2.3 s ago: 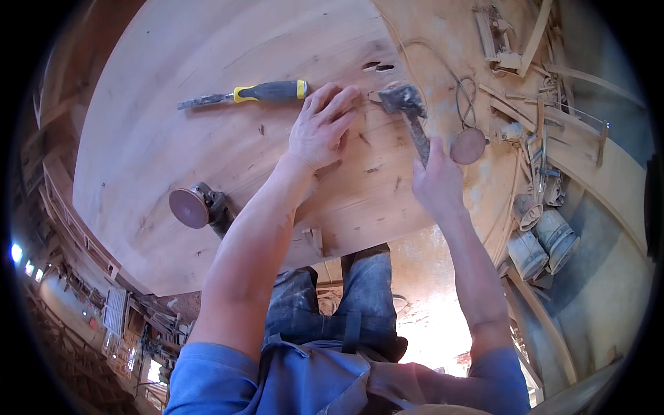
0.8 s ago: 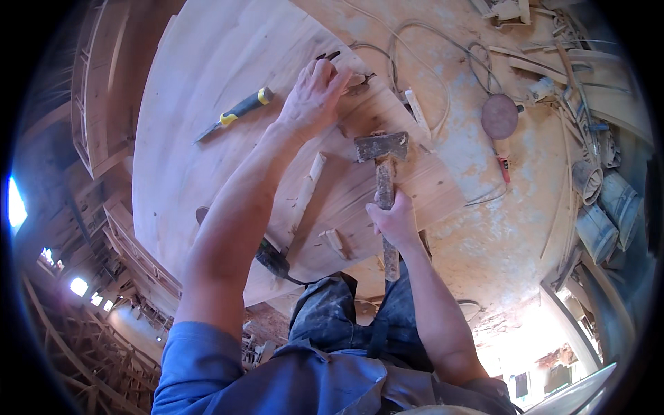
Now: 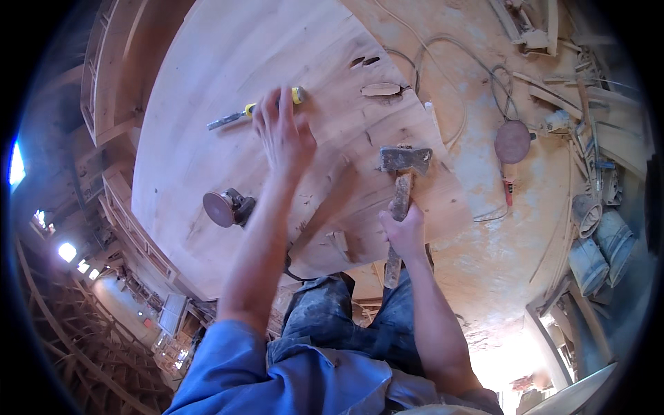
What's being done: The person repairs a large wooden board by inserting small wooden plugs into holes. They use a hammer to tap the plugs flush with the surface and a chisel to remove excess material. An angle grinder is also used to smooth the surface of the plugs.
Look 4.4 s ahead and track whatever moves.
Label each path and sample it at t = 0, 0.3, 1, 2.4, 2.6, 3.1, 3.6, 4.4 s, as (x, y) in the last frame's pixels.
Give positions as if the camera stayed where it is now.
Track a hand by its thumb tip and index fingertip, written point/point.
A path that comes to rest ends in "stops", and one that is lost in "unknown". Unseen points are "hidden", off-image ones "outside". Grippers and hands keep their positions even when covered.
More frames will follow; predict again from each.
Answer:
chisel with yellow and black handle: (250, 110) (274, 121) (438, 174) (449, 174) (445, 173) (441, 172) (443, 174) (456, 159)
left hand: (303, 120)/(292, 92) (330, 128)/(339, 100) (359, 126)/(358, 108) (329, 102)/(323, 76) (328, 101)/(323, 75) (330, 104)/(323, 77) (326, 102)/(322, 76) (385, 97)/(385, 79)
right hand: (382, 213)/(391, 208) (393, 219)/(399, 218) (466, 198)/(447, 168) (455, 209)/(462, 167) (452, 212)/(458, 168) (449, 206)/(450, 167) (453, 204)/(451, 168) (467, 188)/(465, 150)

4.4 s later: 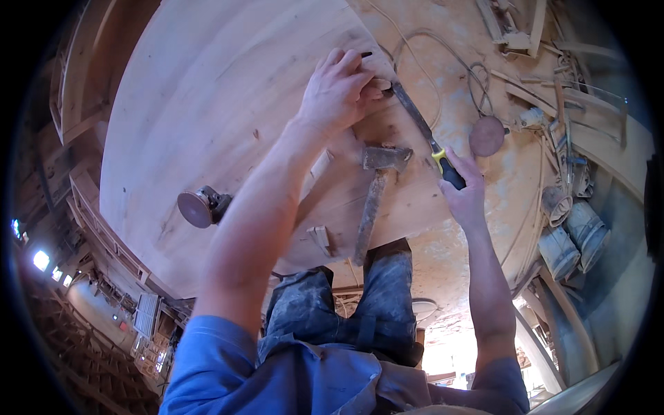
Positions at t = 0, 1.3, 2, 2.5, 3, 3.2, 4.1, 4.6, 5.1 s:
chisel with yellow and black handle: (438, 155) (237, 176) stops
black angle grinder with sanding disc: (213, 206) (213, 206) (213, 206) (213, 206) (222, 220) (230, 214) (230, 210) (231, 212) (234, 207)
oval wooden plug: (378, 85) (249, 210) (255, 206) (284, 176) (306, 167) (292, 196) (284, 231) (260, 231) (203, 191)
left hand: (370, 92)/(372, 74) (258, 209)/(267, 201) (259, 230)/(266, 222) (268, 186)/(257, 170) (249, 220)/(227, 216) (250, 209)/(231, 207) (251, 203)/(240, 210) (251, 203)/(241, 211) (258, 201)/(244, 209)
right hand: (447, 182)/(447, 146) (278, 196)/(268, 185) (274, 190)/(265, 190) (289, 171)/(288, 170) (309, 166)/(312, 163) (294, 194)/(296, 190) (286, 233)/(288, 228) (273, 224)/(271, 221) (218, 182)/(221, 177)

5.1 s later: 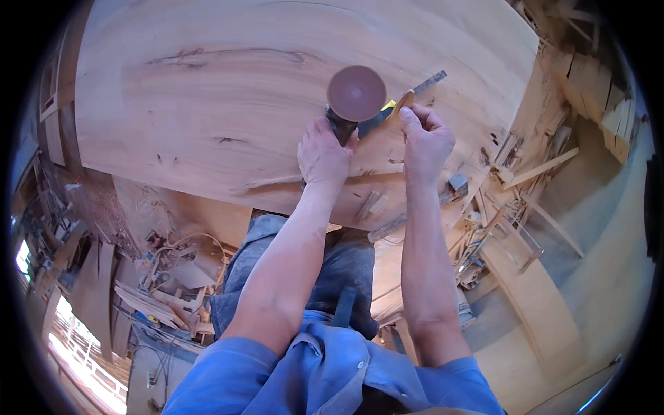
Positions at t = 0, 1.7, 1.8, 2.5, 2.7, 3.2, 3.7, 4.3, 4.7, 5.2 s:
oval wooden plug: (404, 103) (396, 100) (395, 98) (395, 80) (394, 85) (402, 111) (395, 78) (411, 149) (425, 164) (456, 168)
right hand: (404, 108)/(404, 106) (400, 105)/(399, 106) (399, 102)/(398, 104) (393, 83)/(395, 83) (394, 89)/(396, 91) (403, 112)/(404, 114) (392, 78)/(398, 79) (409, 151)/(408, 154) (431, 170)/(424, 164) (454, 169)/(451, 170)

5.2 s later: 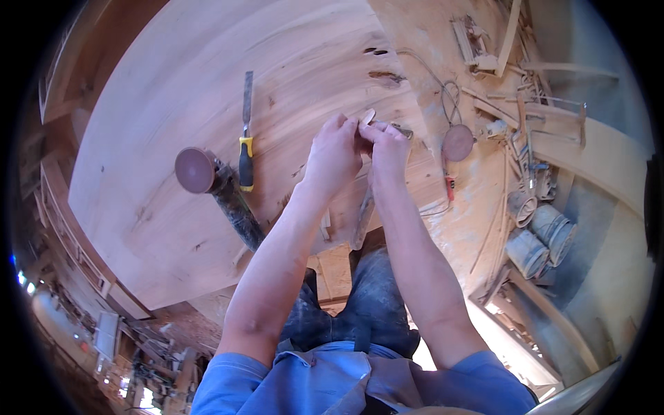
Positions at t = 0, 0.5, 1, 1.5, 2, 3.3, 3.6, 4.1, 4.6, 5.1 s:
hatchet-style hammer with wooden handle: (370, 197) (370, 197) (392, 165) (417, 106) (412, 104) (414, 134) (402, 164) (397, 164) (393, 163) (388, 162)
oval wooden plug: (366, 119) (381, 77) (380, 76) (378, 79) (378, 80) (385, 80) (384, 78) (382, 78) (386, 81) (380, 74)
left hand: (355, 139)/(357, 126) (366, 82)/(372, 73) (366, 84)/(373, 68) (356, 108)/(367, 92) (357, 114)/(373, 90) (353, 108)/(368, 85) (361, 100)/(376, 78) (374, 84)/(385, 62) (382, 82)/(386, 75) (383, 78)/(378, 64)
right hand: (363, 122)/(362, 125) (379, 182)/(395, 169) (376, 202)/(379, 194) (412, 142)/(421, 128) (408, 142)/(419, 130) (400, 164)/(409, 158) (380, 188)/(388, 187) (375, 186)/(381, 184) stops

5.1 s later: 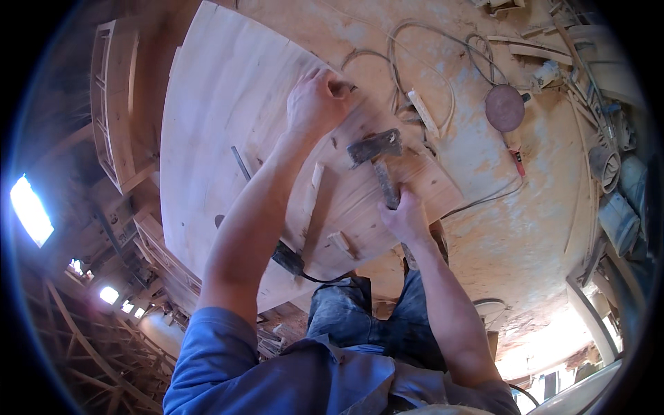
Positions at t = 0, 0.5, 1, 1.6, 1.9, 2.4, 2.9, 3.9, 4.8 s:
hatchet-style hammer with wooden handle: (384, 178) (377, 180) (388, 169) (382, 132) (374, 140) (389, 136) (391, 127) (380, 129) (395, 188)
oval wooden plug: (340, 88) (337, 92) (334, 95) (334, 91) (335, 93) (336, 95) (337, 94) (326, 100) (326, 100)
left hand: (343, 93)/(335, 79) (348, 87)/(335, 75) (337, 109)/(332, 77) (333, 107)/(333, 68) (335, 109)/(336, 67) (341, 120)/(328, 72) (338, 128)/(326, 78) (309, 161)/(282, 140) (329, 207)/(315, 192)
right hand: (382, 202)/(393, 195) (380, 203)/(387, 191) (389, 195)/(394, 185) (375, 162)/(382, 159) (369, 169)/(375, 162) (374, 168)/(380, 161) (386, 164)/(391, 158) (384, 166)/(395, 148) (381, 212)/(389, 206)

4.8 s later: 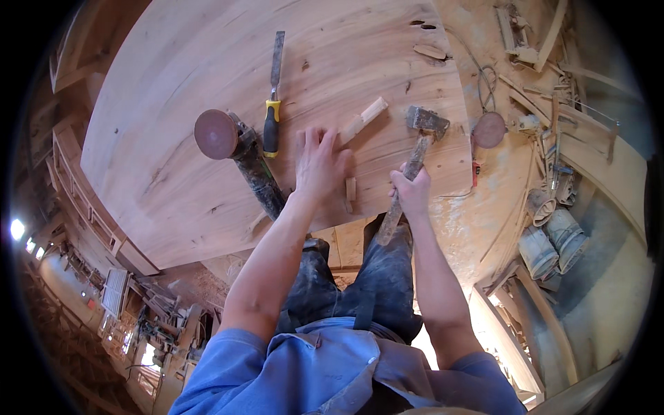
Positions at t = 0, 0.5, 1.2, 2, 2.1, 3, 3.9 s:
hatchet-style hammer with wooden handle: (417, 156) (412, 156) (414, 152) (407, 157) (405, 156) (404, 158) (410, 158)
long wooden stick: (342, 137) (310, 126) (301, 141) stops
small wooden block: (341, 191) (341, 191) (363, 164) (401, 32) (412, 29) (406, 41) (349, 119)
left hand: (344, 151)/(336, 130) (310, 140)/(305, 122) (348, 176)/(345, 160) (395, 37)/(386, 31) (402, 28)/(391, 27) (399, 39)/(385, 42) (341, 125)/(336, 112)
right hand: (394, 173)/(402, 171) (395, 173)/(412, 165) (354, 169)/(365, 150) (390, 172)/(418, 155) (389, 170)/(416, 154) (389, 171)/(415, 155) (399, 164)/(424, 150)

